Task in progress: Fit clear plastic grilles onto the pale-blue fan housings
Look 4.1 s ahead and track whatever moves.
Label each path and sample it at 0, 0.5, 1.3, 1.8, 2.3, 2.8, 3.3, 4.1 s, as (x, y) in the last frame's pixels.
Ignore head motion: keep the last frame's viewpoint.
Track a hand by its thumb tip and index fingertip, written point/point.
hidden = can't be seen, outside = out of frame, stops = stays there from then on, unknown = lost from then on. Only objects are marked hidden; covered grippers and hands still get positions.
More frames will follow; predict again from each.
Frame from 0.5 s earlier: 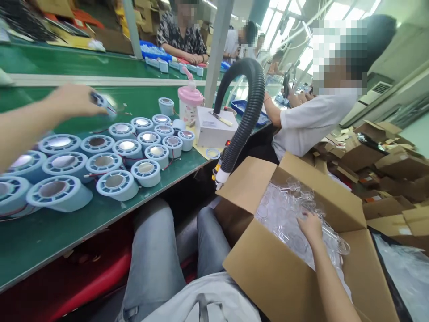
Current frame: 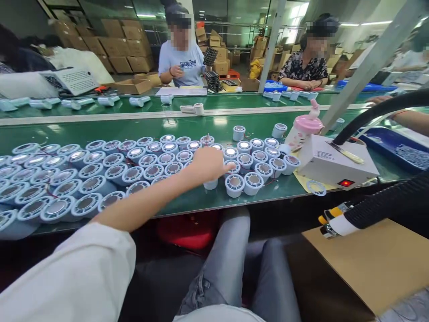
pale-blue fan housing: (210, 179) (213, 191) (255, 247) (262, 253) (264, 264) (267, 268) stops
clear plastic grille: hidden hidden (272, 256) (270, 257) (274, 267) (276, 273) stops
left hand: (236, 165)/(218, 164) (218, 202)/(211, 181) (267, 281)/(267, 239) (264, 280)/(270, 236) (260, 301)/(275, 243) (257, 301)/(278, 249) (261, 305)/(280, 254) (261, 298)/(274, 243)

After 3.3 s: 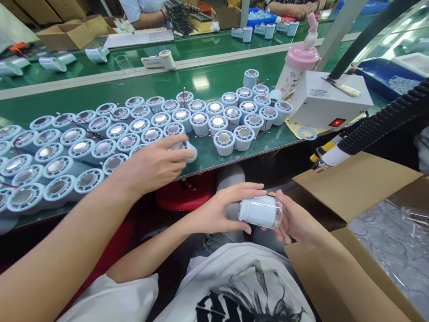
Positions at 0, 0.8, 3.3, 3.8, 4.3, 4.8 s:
pale-blue fan housing: (187, 152) (187, 152) (189, 162) (227, 195) (248, 210) (246, 202)
clear plastic grille: hidden hidden hidden (421, 222) (317, 225) (263, 207)
left hand: (254, 238)/(269, 195) (253, 233)/(263, 188) (185, 171)/(189, 152) (232, 177)/(235, 186) (261, 188)/(261, 205) (258, 209)/(256, 197)
right hand: (272, 188)/(265, 213) (269, 225)/(263, 194) unknown

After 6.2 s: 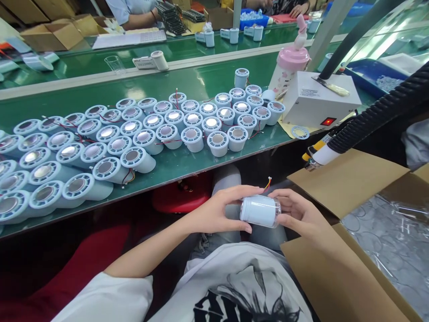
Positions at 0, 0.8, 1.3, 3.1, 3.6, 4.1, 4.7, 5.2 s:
pale-blue fan housing: (258, 210) (257, 213) (255, 207) hidden (14, 158) stops
clear plastic grille: (266, 212) (266, 215) (263, 209) hidden (23, 160) stops
pale-blue fan housing: (192, 139) (192, 139) (192, 139) (192, 139) (188, 144) (178, 168) (229, 203) (241, 204)
clear plastic grille: hidden hidden hidden hidden hidden (255, 214) (248, 198) (247, 204)
left hand: (253, 235)/(266, 192) (249, 239)/(265, 196) (253, 230)/(257, 188) unknown
right hand: (273, 216)/(268, 200) (267, 190)/(258, 215) (286, 205)/(265, 193) unknown

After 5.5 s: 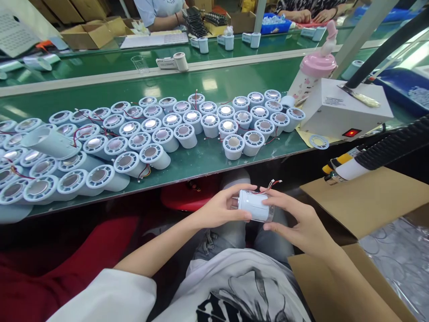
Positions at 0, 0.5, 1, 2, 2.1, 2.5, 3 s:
pale-blue fan housing: (253, 206) (256, 215) (256, 211) (259, 218) (259, 218) (259, 219) (258, 215)
clear plastic grille: (261, 207) (264, 216) (265, 214) (268, 221) (268, 221) (268, 222) (266, 217)
left hand: (254, 218)/(258, 189) (254, 243)/(264, 194) (254, 238)/(263, 189) (261, 240)/(271, 204) (262, 235)/(271, 204) (254, 249)/(270, 204) (256, 235)/(262, 198)
right hand: (266, 223)/(262, 205) (269, 228)/(266, 204) (270, 231)/(269, 207) (278, 210)/(270, 206) (278, 207)/(268, 208) (271, 197)/(265, 217) (284, 225)/(263, 200)

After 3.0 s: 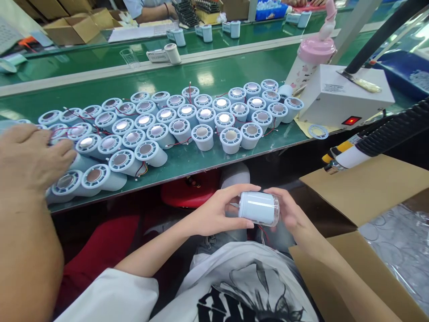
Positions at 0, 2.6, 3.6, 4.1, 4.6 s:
pale-blue fan housing: (202, 137) (203, 168) (244, 199) (249, 197) (257, 200)
clear plastic grille: hidden hidden (266, 191) (264, 201) (263, 201)
left hand: (256, 228)/(261, 190) (200, 170)/(199, 158) (258, 217)/(256, 191) (259, 221)/(258, 189) (257, 220)/(262, 186)

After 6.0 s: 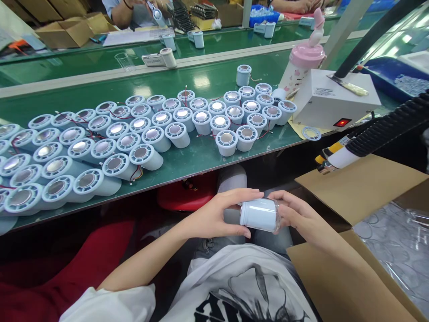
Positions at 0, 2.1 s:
right hand: (273, 204)/(267, 202) (401, 227)/(398, 228)

